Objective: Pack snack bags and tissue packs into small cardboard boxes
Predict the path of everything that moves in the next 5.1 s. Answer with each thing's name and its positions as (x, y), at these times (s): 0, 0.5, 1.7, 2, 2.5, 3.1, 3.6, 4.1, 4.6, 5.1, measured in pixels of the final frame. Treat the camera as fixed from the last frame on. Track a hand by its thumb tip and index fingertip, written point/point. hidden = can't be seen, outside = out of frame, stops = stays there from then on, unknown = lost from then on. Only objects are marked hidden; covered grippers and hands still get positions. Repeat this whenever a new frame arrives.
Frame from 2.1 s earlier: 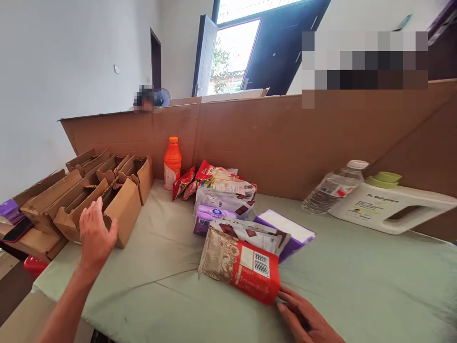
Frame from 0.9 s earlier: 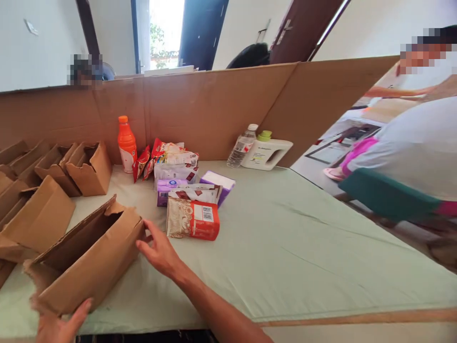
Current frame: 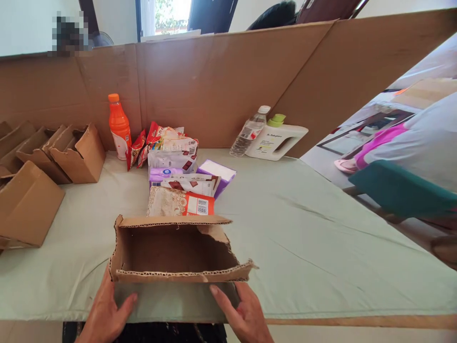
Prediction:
small cardboard box with torn flaps: (177, 252) (177, 248) (182, 265) (181, 265) (178, 261) (180, 262) stops
red and beige snack bag: (181, 204) (181, 204) (181, 204) (181, 204) (181, 204) (179, 206) (217, 172) (199, 227) (177, 237) (181, 252)
left hand: (125, 288)/(121, 257) (118, 292)/(126, 263) (132, 273)/(150, 241) (136, 267)/(150, 240) (139, 269)/(152, 235) (141, 271)/(155, 240) (127, 247)/(142, 226) (161, 250)/(159, 209) (146, 239)/(143, 238) (135, 315)/(145, 314)
right hand: (212, 285)/(211, 268) (288, 304)/(240, 253) (222, 248)/(212, 228) (228, 228)/(216, 222) (226, 223)/(209, 214) (189, 201)/(185, 194) (242, 168)/(238, 175) (235, 218)/(233, 225) (161, 258)/(173, 251) (182, 245)/(188, 258)

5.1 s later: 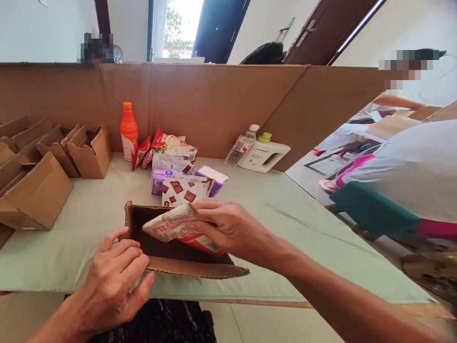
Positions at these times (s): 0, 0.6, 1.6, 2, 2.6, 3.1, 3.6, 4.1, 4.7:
red and beige snack bag: (182, 229) hidden (182, 254) stops
white Super Meal pouch: (184, 192) (184, 192) (184, 192) (184, 192) (184, 192) (180, 195) (189, 182) (189, 235) hidden
right hand: (184, 220)/(188, 232) (170, 252)/(171, 254) (189, 199)/(189, 197) (189, 193)/(181, 188) (188, 195)/(179, 187) (187, 192)/(184, 189) (203, 186)/(204, 196) (228, 241)/(205, 242) unknown

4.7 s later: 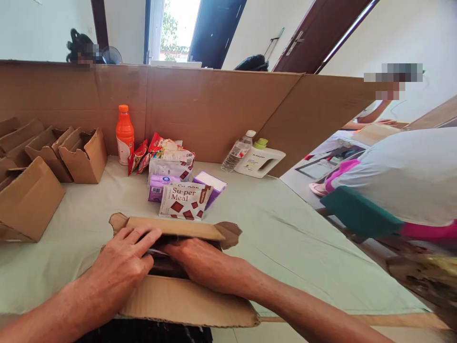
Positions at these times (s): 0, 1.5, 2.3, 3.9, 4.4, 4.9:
white Super Meal pouch: (184, 201) hidden (163, 251) hidden (169, 253) (169, 253)
white Super Meal pouch: hidden (189, 199) (189, 199) (226, 281) (163, 242) (168, 239)

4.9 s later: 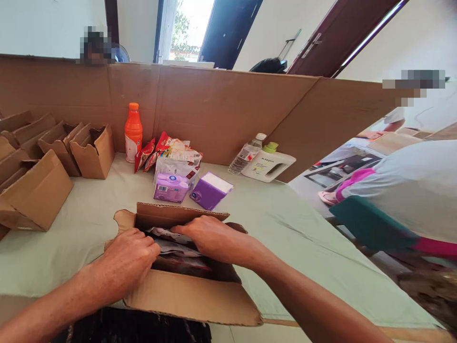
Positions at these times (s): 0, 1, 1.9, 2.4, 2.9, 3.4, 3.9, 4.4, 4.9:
small cardboard box with torn flaps: (184, 262) (187, 258) (183, 256) (186, 245) (188, 251) (187, 251) (184, 244) (182, 240) (183, 245)
left hand: (145, 253)/(147, 262) (147, 243)/(152, 246) (117, 255)/(117, 235) (126, 255)/(134, 242) (127, 257)/(139, 248) (129, 300)/(141, 258) (138, 254)/(143, 239) (142, 249)/(145, 239) (141, 251)/(150, 233)
right hand: (187, 239)/(176, 244) (207, 237)/(193, 237) (187, 241)/(181, 243) (220, 222)/(205, 220) (221, 233)/(207, 227) (213, 235)/(196, 227) (237, 244)/(227, 219) (210, 246)/(206, 219) (202, 239)/(199, 212)

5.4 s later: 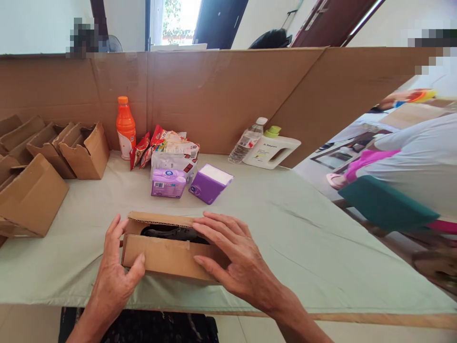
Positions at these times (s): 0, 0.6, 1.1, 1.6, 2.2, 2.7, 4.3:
small cardboard box with torn flaps: (175, 248) (169, 248) (145, 226) (143, 220) (182, 231) (347, 223) (272, 167)
left hand: (136, 250)/(127, 220) (138, 249)/(147, 236) (139, 253)/(158, 243) (140, 251)/(155, 239) (139, 246)/(154, 237) (247, 217)/(263, 215) (232, 262)/(230, 246)
right hand: (198, 252)/(189, 226) (198, 252)/(189, 228) (197, 248)/(191, 230) (192, 260)/(188, 235) (197, 283)/(173, 232) (297, 268)/(281, 219) (264, 216)/(257, 212)

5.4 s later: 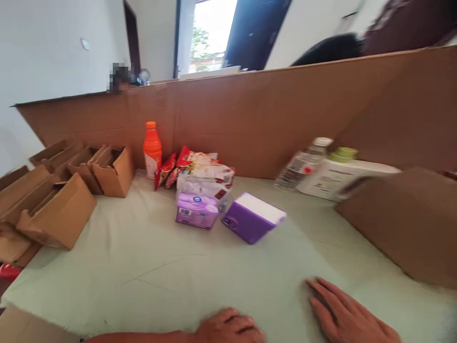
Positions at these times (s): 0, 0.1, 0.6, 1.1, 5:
small open cardboard box: (60, 212) (60, 212) (57, 218) (150, 245) hidden

